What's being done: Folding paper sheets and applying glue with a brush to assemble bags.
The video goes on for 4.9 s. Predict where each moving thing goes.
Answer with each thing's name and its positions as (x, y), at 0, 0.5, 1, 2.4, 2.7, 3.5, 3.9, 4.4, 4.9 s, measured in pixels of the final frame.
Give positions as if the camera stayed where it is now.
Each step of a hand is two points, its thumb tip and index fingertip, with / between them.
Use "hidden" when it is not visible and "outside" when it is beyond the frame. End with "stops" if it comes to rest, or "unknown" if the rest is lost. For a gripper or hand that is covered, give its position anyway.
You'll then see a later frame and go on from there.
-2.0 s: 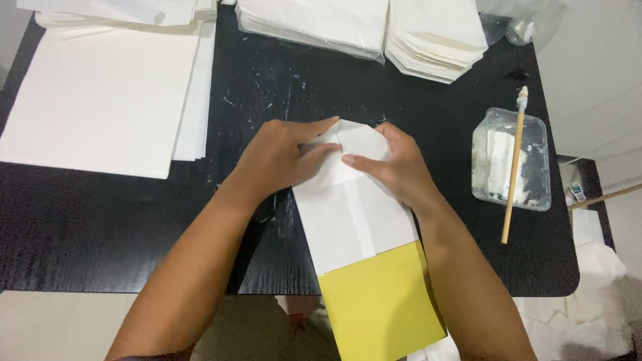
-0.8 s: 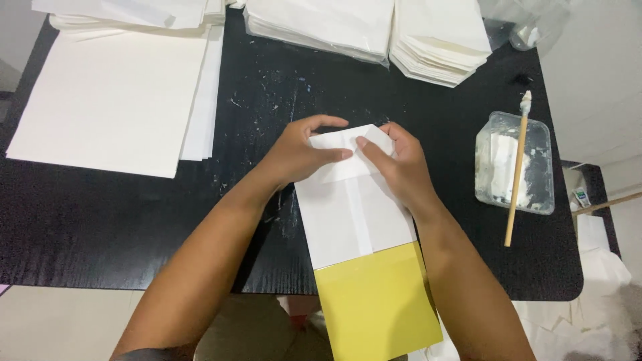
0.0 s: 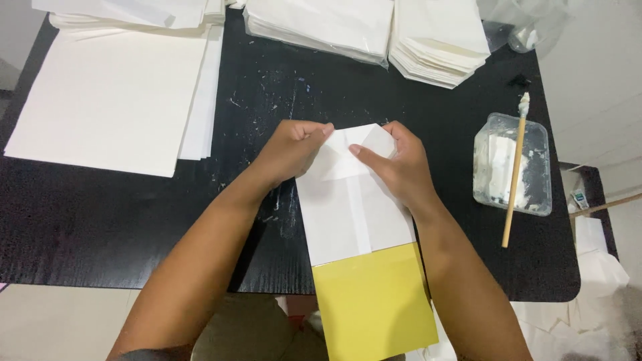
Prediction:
white paper bag with yellow card insert: (363, 244) (364, 246) (362, 247) (357, 231) (358, 228) stops
long wooden glue brush: (516, 168) (516, 168) (516, 168) (516, 168) (516, 168) (516, 172) (516, 173) outside outside
left hand: (322, 133)/(332, 138) (345, 158)/(342, 148) (329, 131)/(332, 145) (364, 162)/(342, 121) (346, 166)/(346, 148) (342, 165)/(349, 157) (347, 168)/(352, 155) (351, 168)/(350, 156) (350, 166)/(345, 156)
right hand: (351, 147)/(370, 144) (361, 140)/(374, 149) (354, 145)/(373, 147) (394, 130)/(386, 128) (392, 132)/(392, 120) (494, 116)/(477, 100) (526, 168)/(505, 153) (636, 146)/(610, 139) (580, 132)/(557, 140)

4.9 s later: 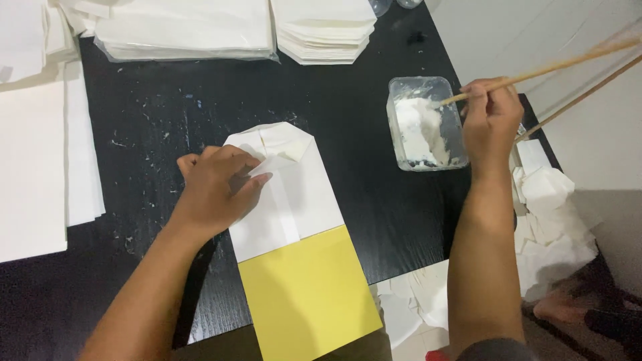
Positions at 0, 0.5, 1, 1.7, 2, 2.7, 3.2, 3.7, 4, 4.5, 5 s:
long wooden glue brush: (537, 72) (540, 71) (535, 68) (527, 58) (535, 59) (535, 77) (545, 88) (549, 81) (555, 77) (546, 77) (543, 83)
left hand: (263, 179)/(259, 169) (264, 179)/(259, 169) (263, 178)/(259, 169) (261, 175)/(259, 166) (252, 166)/(249, 159) (252, 170)/(252, 159) (244, 172)/(245, 158) (248, 172)/(250, 161) (254, 180)/(255, 162) (259, 184)/(258, 162) (260, 185)/(259, 164)
right hand: (477, 81)/(461, 93) (476, 80)/(462, 94) (474, 80)/(460, 95) (477, 85)/(457, 108) (483, 85)/(457, 108) (499, 84)/(479, 99) (501, 88)/(486, 94) (497, 91)/(480, 101) (501, 89)/(482, 99) (487, 93)/(471, 103) (480, 95)/(467, 104)

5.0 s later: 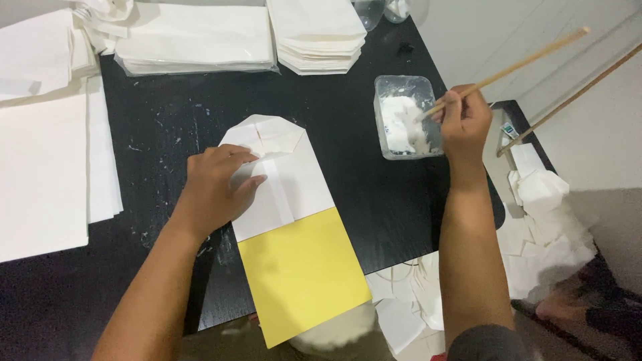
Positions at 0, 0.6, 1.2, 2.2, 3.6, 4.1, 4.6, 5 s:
long wooden glue brush: (502, 74) (524, 81) (370, 74) (343, 110) (356, 95) (356, 104) (360, 88) (335, 79)
left hand: (258, 180)/(257, 161) (254, 179)/(254, 155) (262, 188)/(276, 160) (290, 207)/(285, 171) (293, 211)/(291, 172) (294, 211)/(293, 174) (298, 214)/(298, 179) (253, 178)/(264, 158)
right hand: (453, 90)/(443, 99) (515, 76)/(496, 80) (311, 96)/(323, 80) (284, 142)/(287, 128) (297, 143)/(298, 126) (291, 141)/(293, 128) (303, 132)/(305, 118) (302, 127)/(300, 110)

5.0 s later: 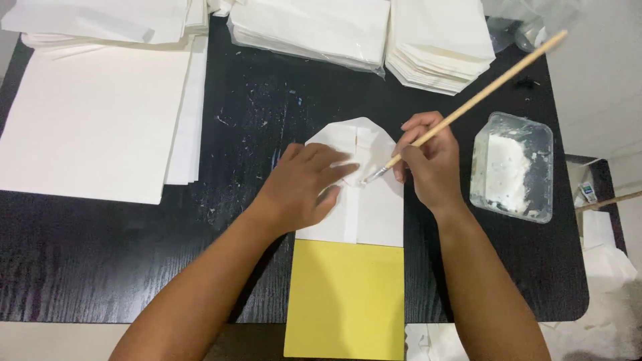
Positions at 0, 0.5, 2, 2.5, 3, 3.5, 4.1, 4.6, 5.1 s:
long wooden glue brush: (463, 108) (466, 107) (489, 95) (475, 95) (469, 97) (464, 98) (532, 161) (565, 203) (525, 165)
right hand: (402, 148)/(408, 129) (399, 150)/(402, 137) (408, 131)/(421, 131) (398, 136)/(411, 135) (393, 140)/(406, 138) (391, 143)/(404, 142) (481, 135)/(450, 125) (570, 198)/(586, 174) (529, 171)/(530, 145)

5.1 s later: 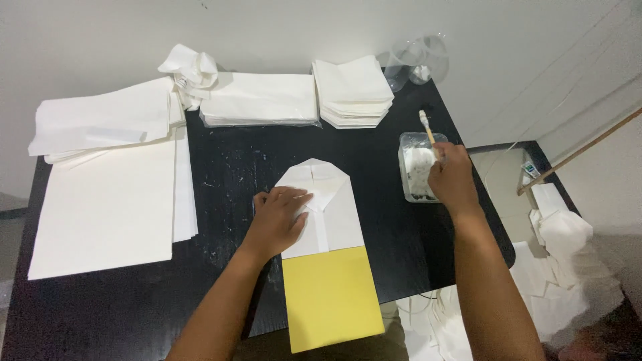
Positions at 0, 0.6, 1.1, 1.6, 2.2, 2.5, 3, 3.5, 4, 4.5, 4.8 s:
long wooden glue brush: (440, 160) (431, 159) (429, 171) stops
left hand: (305, 217)/(312, 200) (305, 213)/(310, 196) (306, 206)/(308, 194) (304, 191)/(306, 188) (288, 211)/(289, 205) (286, 214)/(288, 211) (283, 220)/(287, 210) (316, 219)/(311, 189) (296, 210)/(294, 201) stops
right hand: (441, 164)/(436, 146) (414, 159)/(421, 143) (324, 206)/(316, 189) (321, 197)/(318, 193) (314, 210)/(311, 185) (307, 214)/(301, 188) (309, 212)/(305, 190) (319, 205)/(322, 183) (306, 213)/(304, 187) (304, 220)/(296, 200) (317, 202)/(320, 187)

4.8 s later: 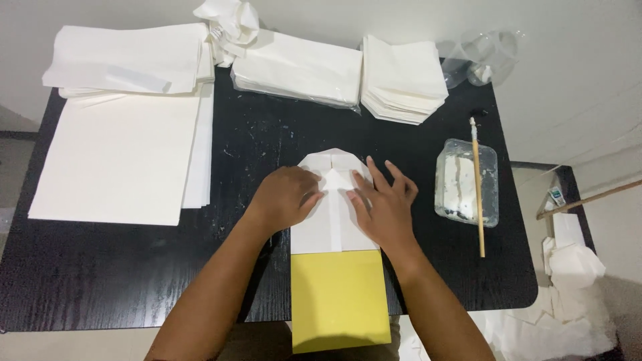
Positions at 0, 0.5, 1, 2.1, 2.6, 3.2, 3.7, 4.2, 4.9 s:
long wooden glue brush: (478, 186) (478, 186) (495, 180) (561, 153) (560, 149) (547, 148) (554, 156) (546, 149) (555, 147)
left hand: (323, 194)/(319, 188) (330, 202)/(327, 181) (330, 203)/(324, 186) (332, 200)/(330, 178) stops
right hand: (348, 194)/(353, 177) (505, 177)/(499, 156) (489, 162)/(485, 159) (496, 153)/(501, 157) (503, 155)/(505, 161) (488, 157)/(492, 163) (488, 159)/(491, 165) (491, 160)/(495, 167) (505, 160)/(508, 163)

